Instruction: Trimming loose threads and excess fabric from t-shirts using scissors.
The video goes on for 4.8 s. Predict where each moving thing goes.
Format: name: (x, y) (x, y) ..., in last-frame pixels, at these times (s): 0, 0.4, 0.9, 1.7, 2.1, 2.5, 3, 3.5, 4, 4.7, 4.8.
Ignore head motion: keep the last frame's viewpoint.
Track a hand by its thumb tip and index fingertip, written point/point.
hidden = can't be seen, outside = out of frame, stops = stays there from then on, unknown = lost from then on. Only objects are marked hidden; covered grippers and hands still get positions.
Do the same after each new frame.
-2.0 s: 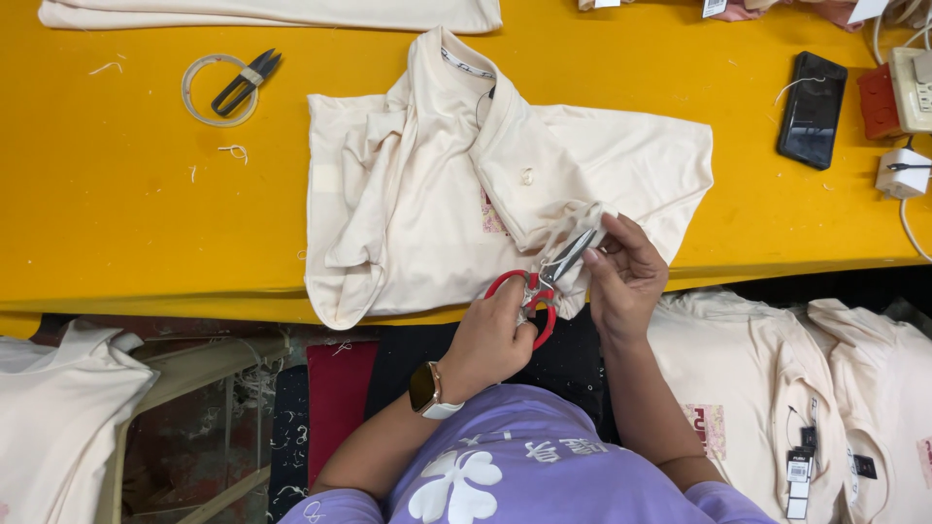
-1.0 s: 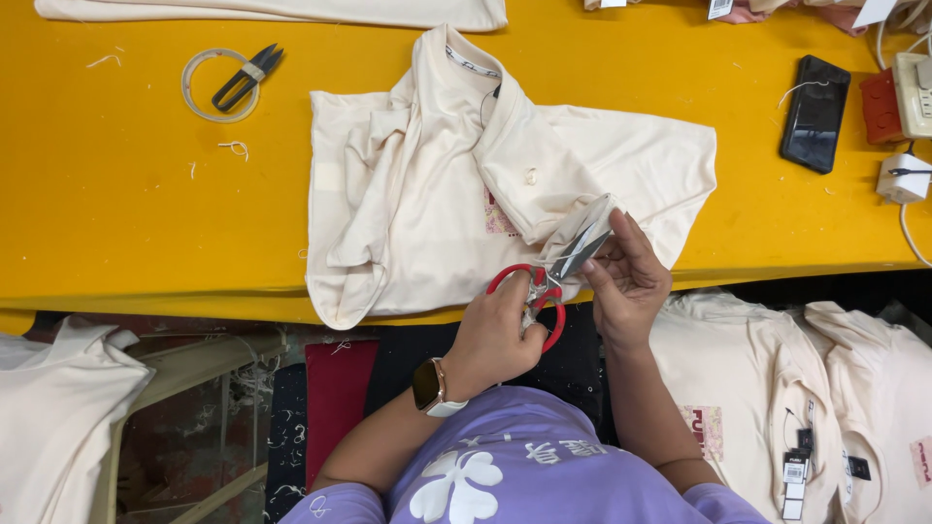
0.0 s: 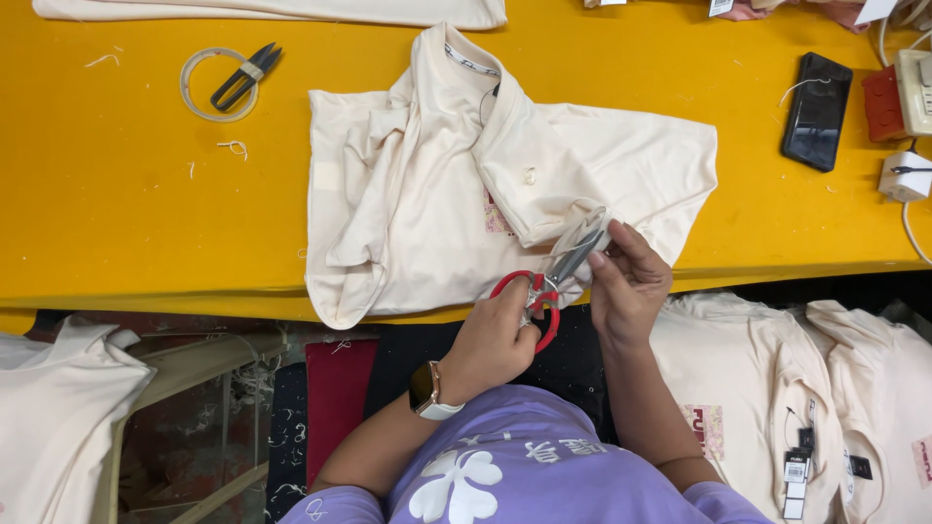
red-handled scissors: (548, 285) (553, 281) (547, 286) (551, 281) (553, 281) (548, 289) (554, 282) (520, 258) (196, 160) (180, 171) (180, 171)
cream FUBU t-shirt: (488, 192) (489, 193) (487, 194) (489, 193) (489, 192) (489, 190) (487, 192) (490, 191) (525, 203) (495, 167) (500, 167)
left hand: (525, 325)/(534, 303) (535, 327)/(539, 296) (525, 326)/(532, 305) (536, 324)/(537, 303) (536, 323)/(544, 311) (530, 328)/(533, 309) (539, 320)/(545, 306) (523, 302)/(520, 258) (202, 187)/(183, 177) (248, 51)/(217, 37) (263, 26)/(212, 13)
right hand: (594, 260)/(622, 224) (584, 267)/(625, 216) (593, 260)/(617, 225) (581, 273)/(622, 216) (590, 269)/(622, 224) (588, 260)/(627, 216) (582, 266)/(624, 215) (587, 264)/(623, 207) (761, 183)/(760, 164) (488, 47)/outside (477, 56)/outside

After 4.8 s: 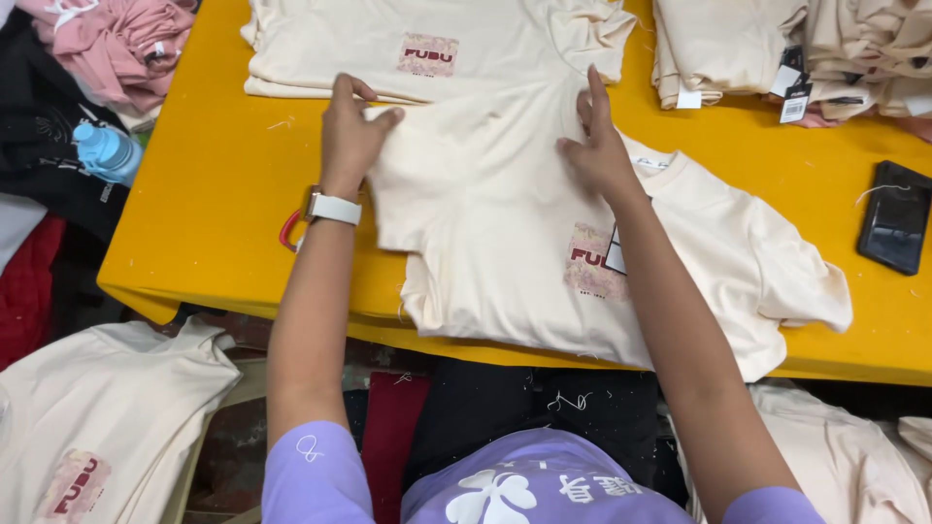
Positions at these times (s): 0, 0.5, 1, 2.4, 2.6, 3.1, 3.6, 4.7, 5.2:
cream FUBU t-shirt: (574, 236) (602, 237) (619, 260) (609, 258) (610, 261) (624, 261) stops
left hand: (399, 112)/(367, 101) (395, 115)/(378, 88) (569, 190)/(563, 177) (496, 291)/(487, 292) (510, 315)/(505, 301) (475, 291)/(485, 252) (494, 305)/(482, 257) (532, 319)/(534, 292) (502, 307)/(512, 291)
right hand: (563, 144)/(596, 69) (475, 220)/(512, 143) (615, 306)/(595, 296) (630, 277)/(658, 282) (645, 316)/(642, 318) (686, 293)/(667, 269) (686, 293)/(651, 266) (746, 315)/(683, 260) (754, 313)/(685, 256)

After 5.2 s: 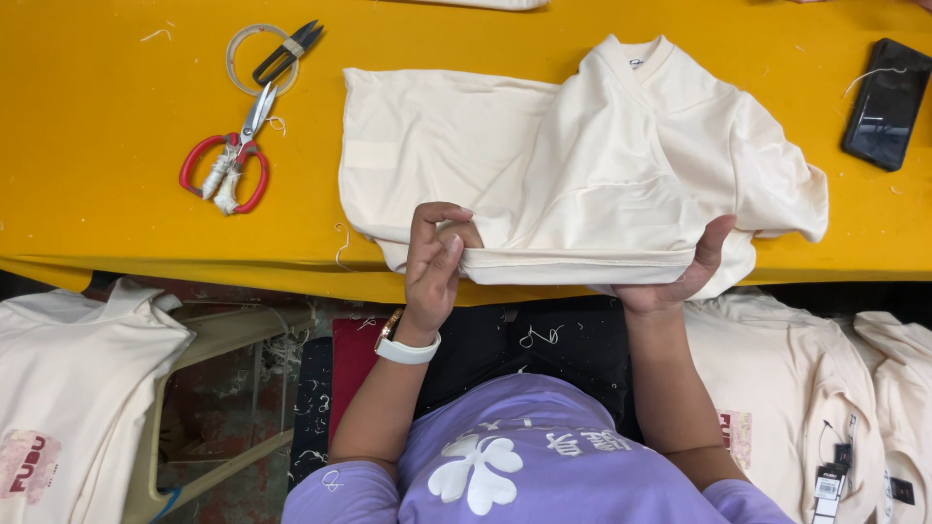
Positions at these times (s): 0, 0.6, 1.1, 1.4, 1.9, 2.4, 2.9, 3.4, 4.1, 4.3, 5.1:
red-handled scissors: (242, 143) (242, 143) (242, 143) (242, 143) (242, 143) (242, 143) (225, 153) (469, 182) (445, 227) (473, 211) (493, 193)
cream FUBU t-shirt: (580, 175) (581, 175) (585, 171) (585, 169) (607, 178) (615, 174) (607, 179) (617, 179) (615, 179) (617, 183) (615, 173)
left hand: (450, 238)/(461, 218) (444, 234)/(449, 217) (453, 229)/(440, 216) (461, 239)/(457, 232) (601, 320)/(637, 305) (454, 229)/(480, 195) (224, 196)/(211, 187) (517, 206)/(478, 173) (469, 249)/(458, 222) (491, 222)/(485, 203) (496, 212)/(489, 186)
right hand: (728, 222)/(656, 163) (730, 220)/(653, 160) (706, 216)/(631, 172) (713, 227)/(641, 241) (680, 127)/(654, 107) (640, 183)/(660, 150) (546, 196)/(591, 132) (517, 197)/(559, 131) (524, 203)/(551, 152) (519, 205)/(546, 153) (520, 210)/(541, 163)

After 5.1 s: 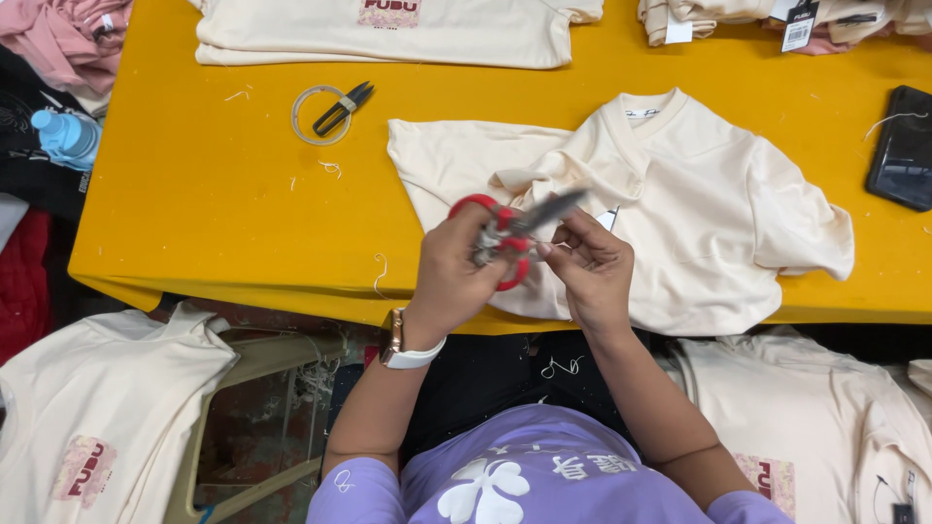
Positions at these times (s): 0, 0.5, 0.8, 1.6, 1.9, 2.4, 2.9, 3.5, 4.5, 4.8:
red-handled scissors: (510, 231) (516, 230) (505, 234) (463, 262) (462, 258) (506, 292) (516, 287) (525, 282) (531, 287) (526, 293)
left hand: (515, 248)/(509, 225) (512, 247)/(512, 225) (513, 251)/(509, 228) (439, 281)/(452, 246) (473, 288)/(465, 260) (501, 323)/(499, 298) (513, 322)/(511, 296) (520, 318)/(521, 292) (525, 323)/(527, 296) (517, 328)/(516, 304)
right hand: (539, 247)/(559, 205) (534, 253)/(555, 209) (534, 254)/(556, 208) (537, 257)/(581, 190) (537, 255)/(582, 187) (553, 254)/(587, 200) (552, 255)/(590, 200) (562, 254)/(596, 204) (583, 249)/(603, 213) (565, 256)/(596, 199)

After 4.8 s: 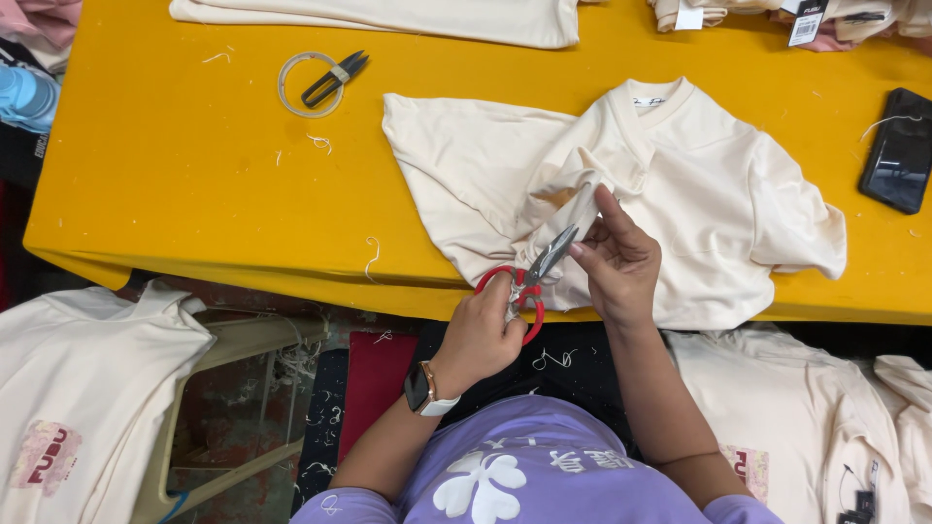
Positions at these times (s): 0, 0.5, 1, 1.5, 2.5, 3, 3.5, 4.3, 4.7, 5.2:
right hand: (567, 247)/(601, 190) (574, 254)/(604, 207) (574, 257)/(608, 206) (574, 252)/(606, 201) (583, 249)/(599, 215) (573, 253)/(604, 202) (573, 258)/(606, 205) (575, 258)/(610, 202) stops

